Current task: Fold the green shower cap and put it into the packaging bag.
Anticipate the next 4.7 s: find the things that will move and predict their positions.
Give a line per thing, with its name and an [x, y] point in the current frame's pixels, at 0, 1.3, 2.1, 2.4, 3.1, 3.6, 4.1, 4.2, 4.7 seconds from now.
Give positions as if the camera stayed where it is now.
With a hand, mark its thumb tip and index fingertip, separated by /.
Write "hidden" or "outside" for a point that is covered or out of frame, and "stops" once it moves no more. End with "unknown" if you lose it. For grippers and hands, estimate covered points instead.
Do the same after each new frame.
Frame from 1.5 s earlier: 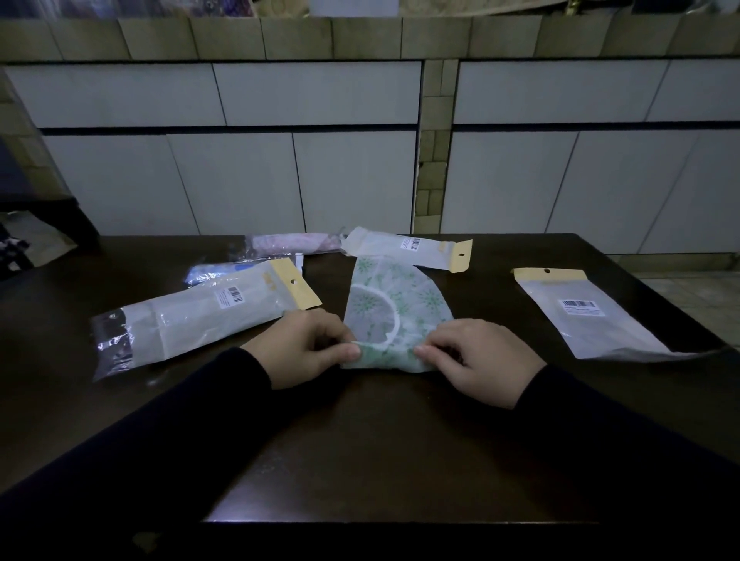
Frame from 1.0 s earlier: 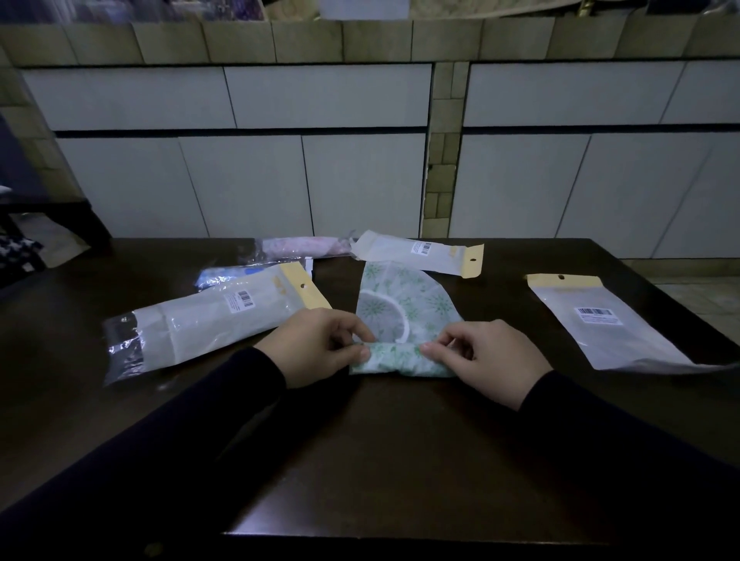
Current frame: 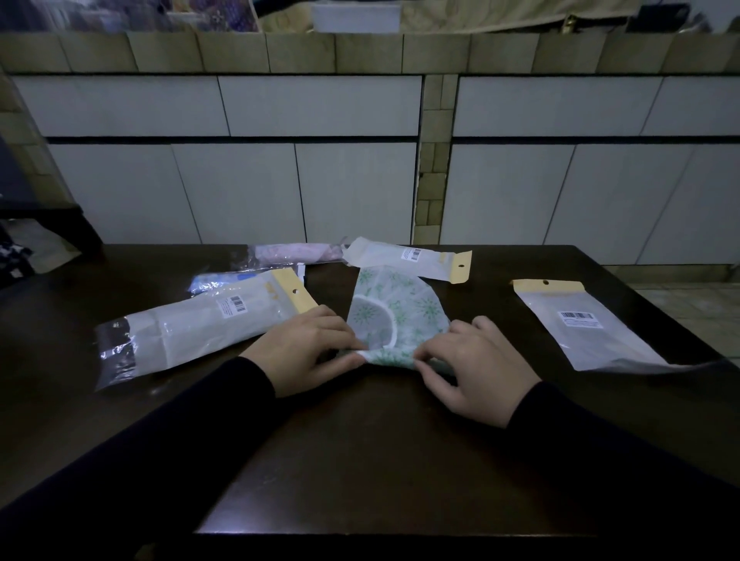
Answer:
green floral shower cap: [395, 320] [393, 323] [395, 332] [392, 326] [395, 328] [403, 346] stops
left hand: [367, 356]/[367, 350] [370, 360]/[378, 344] [368, 346]/[379, 341] [367, 337]/[377, 338] [381, 355]/[381, 349] [385, 346]/[387, 345] [372, 351]/[392, 352] [378, 360]/[392, 347] [379, 359]/[388, 345]
right hand: [412, 365]/[413, 363] [420, 380]/[417, 362] [418, 341]/[418, 338] [403, 363]/[398, 348] [413, 351]/[418, 356] [419, 350]/[422, 354] [424, 353]/[409, 339] [420, 357]/[417, 346] [433, 369]/[423, 349]

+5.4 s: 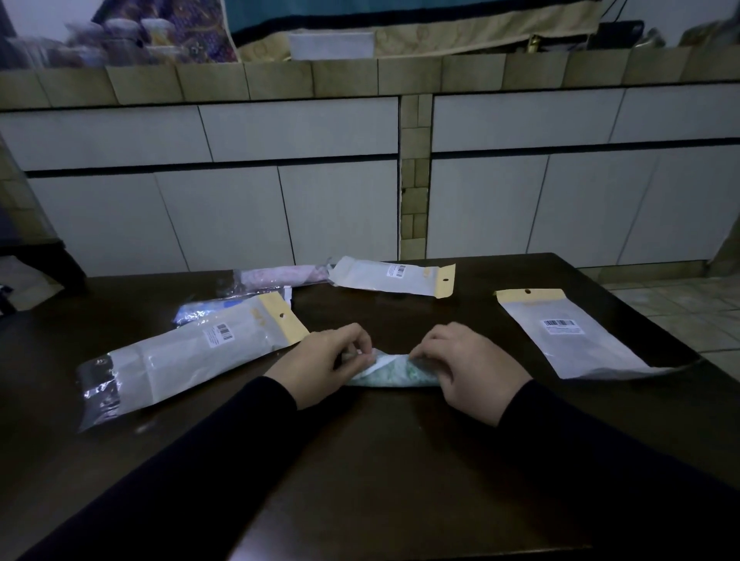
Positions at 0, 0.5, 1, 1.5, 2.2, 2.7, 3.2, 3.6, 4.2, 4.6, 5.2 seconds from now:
green floral shower cap: [393, 370] [391, 359] [393, 359] [396, 360] [413, 357] [414, 344] [384, 316] [380, 352] [386, 362] [389, 367] [368, 356]
yellow-topped packaging bag: [564, 334] [564, 334] [564, 334] [564, 334] [564, 334] [557, 335] [494, 340] [502, 340] [477, 345] [485, 354] [454, 353]
left hand: [374, 357]/[367, 358] [373, 359]/[370, 354] [367, 359]/[375, 349] [374, 372]/[375, 355] [376, 360]/[386, 345] [383, 354]/[388, 330] [347, 326]/[352, 306] [346, 352]/[347, 330] [359, 359]/[354, 344] [365, 386]/[365, 349] [365, 369]/[351, 346]
right hand: [422, 358]/[399, 344] [410, 356]/[405, 344] [407, 372]/[399, 344] [425, 362]/[415, 343] [452, 354]/[445, 344] [552, 350]/[553, 352] [458, 371]/[464, 353] [447, 362]/[455, 361] [420, 354]/[429, 362] [416, 358]/[428, 373] [406, 384]/[403, 329]

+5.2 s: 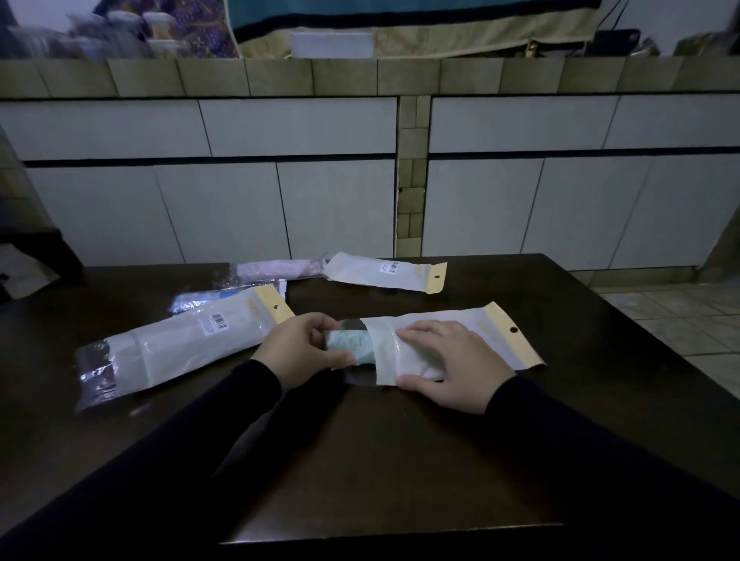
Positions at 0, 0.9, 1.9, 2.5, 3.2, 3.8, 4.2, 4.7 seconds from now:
green floral shower cap: [358, 347] hidden hidden hidden hidden hidden hidden [359, 288]
yellow-topped packaging bag: [442, 346] [445, 360] [397, 347] [401, 336] [392, 334] [389, 327] [386, 282] [357, 282]
left hand: [355, 359]/[343, 336] [366, 350]/[365, 349] [329, 361]/[355, 340] [358, 372]/[366, 372] [370, 346]/[356, 330] [359, 344]/[367, 352] [391, 323]/[370, 347] [327, 325]/[340, 328]
right hand: [393, 374]/[393, 322] [382, 375]/[385, 325] [408, 418]/[389, 367] [413, 380]/[410, 382] [404, 352]/[430, 347] [407, 325]/[408, 340] [392, 296]/[370, 306] [383, 322]/[387, 317]

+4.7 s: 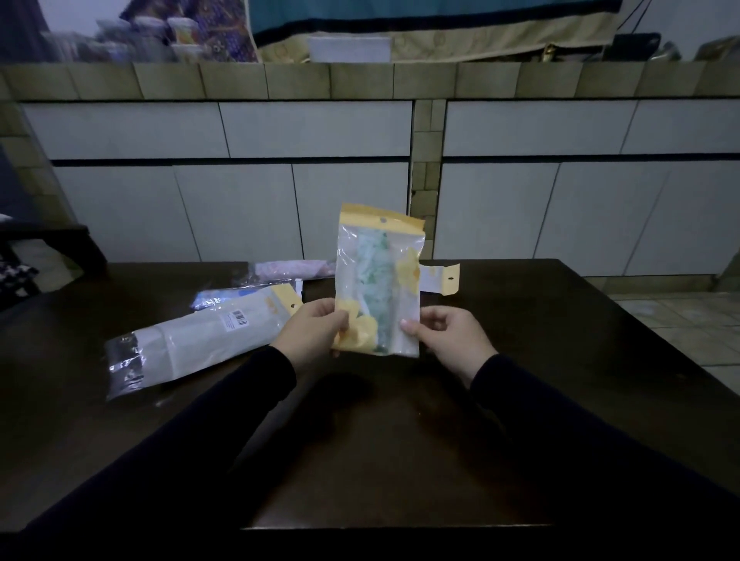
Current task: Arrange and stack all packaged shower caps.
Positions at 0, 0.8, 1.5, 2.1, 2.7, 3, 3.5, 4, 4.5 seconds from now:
green floral shower cap: [376, 289] [369, 333] [345, 343] [343, 342] [344, 354] [345, 362] stops
yellow-topped packaging bag: [378, 282] [371, 329] [349, 347] [345, 347] [346, 363] stops
yellow-topped package with purple shower cap: [209, 337] [230, 328] [238, 348] [245, 342] [287, 306] [331, 315] [347, 318] [354, 322] [354, 317]
left hand: [344, 324]/[357, 327] [244, 318]/[224, 303] [268, 327]/[228, 308] [267, 318]/[228, 303] [300, 271]/[271, 282] [311, 293]/[318, 282] [337, 341]/[337, 322] [331, 345]/[337, 343] [329, 323]/[325, 333]
right hand: [399, 322]/[402, 318] [390, 338]/[403, 339] [370, 331]/[378, 308] [329, 361]/[343, 332] [319, 376]/[307, 329] [362, 340]/[357, 329] [374, 339]/[368, 328] [372, 370]/[371, 362] [379, 326]/[378, 326]

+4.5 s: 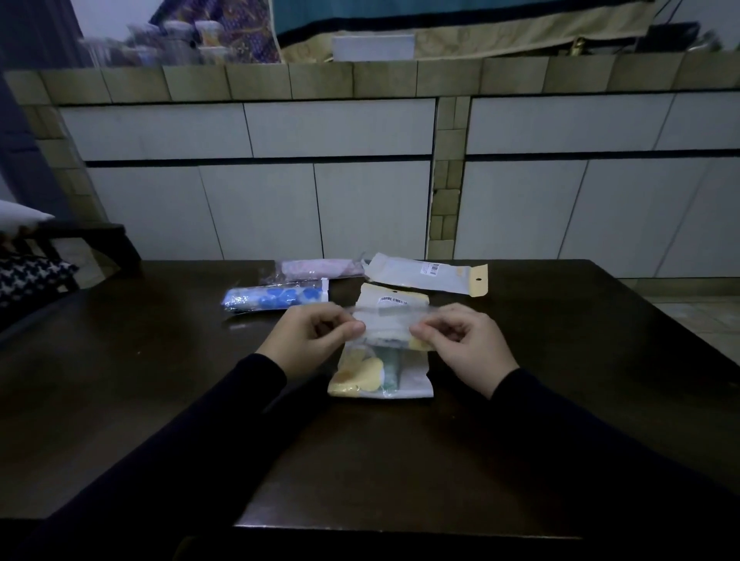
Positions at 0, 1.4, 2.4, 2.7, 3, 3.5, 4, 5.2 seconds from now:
yellow-topped package with purple shower cap: [390, 318] [387, 292] [361, 255] [398, 239] [383, 254] [345, 300] [320, 344] [286, 311]
left hand: [361, 323]/[358, 333] [372, 314]/[373, 298] [369, 274]/[341, 290] [380, 276]/[399, 280] [369, 287]/[363, 282] [324, 303]/[324, 301] [302, 347]/[288, 345] [380, 271]/[369, 285]
right hand: [412, 327]/[411, 327] [401, 307]/[405, 325] [408, 301]/[411, 282] [390, 304]/[400, 289] [418, 293]/[403, 288] [377, 322]/[377, 317] [368, 384]/[373, 323] [406, 292]/[404, 282]

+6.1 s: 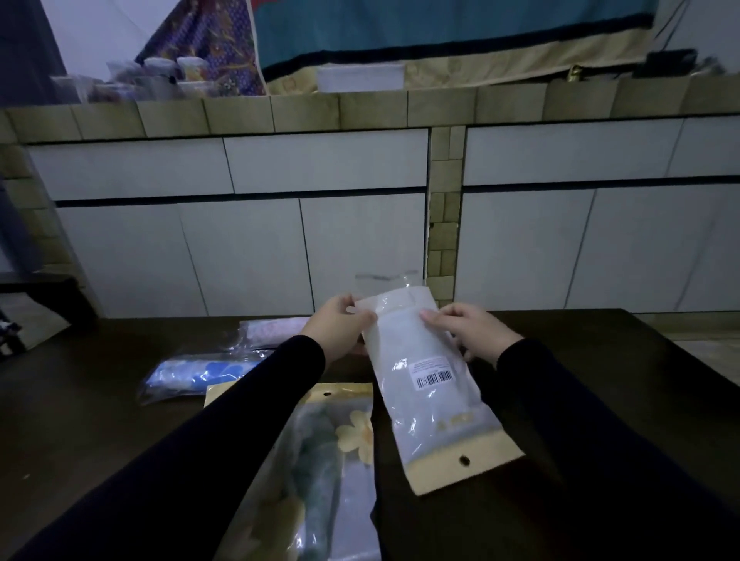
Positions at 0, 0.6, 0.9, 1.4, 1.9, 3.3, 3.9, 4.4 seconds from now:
yellow-topped package with blue shower cap: [430, 387] [483, 438] [491, 469] [511, 497] [486, 467] [486, 362] [431, 427] [446, 502]
left hand: [372, 314]/[374, 312] [416, 328]/[411, 322] [418, 327]/[417, 317] [403, 354]/[424, 357] [416, 368]/[409, 343] [387, 363]/[419, 369] [347, 399]/[351, 373] [343, 509]/[329, 427]
right hand: [418, 313]/[428, 328] [446, 319]/[444, 303] [453, 327]/[456, 314] [473, 338]/[473, 347] [443, 359]/[451, 313] [477, 309]/[446, 339] [436, 378]/[438, 360] [459, 437]/[463, 404]

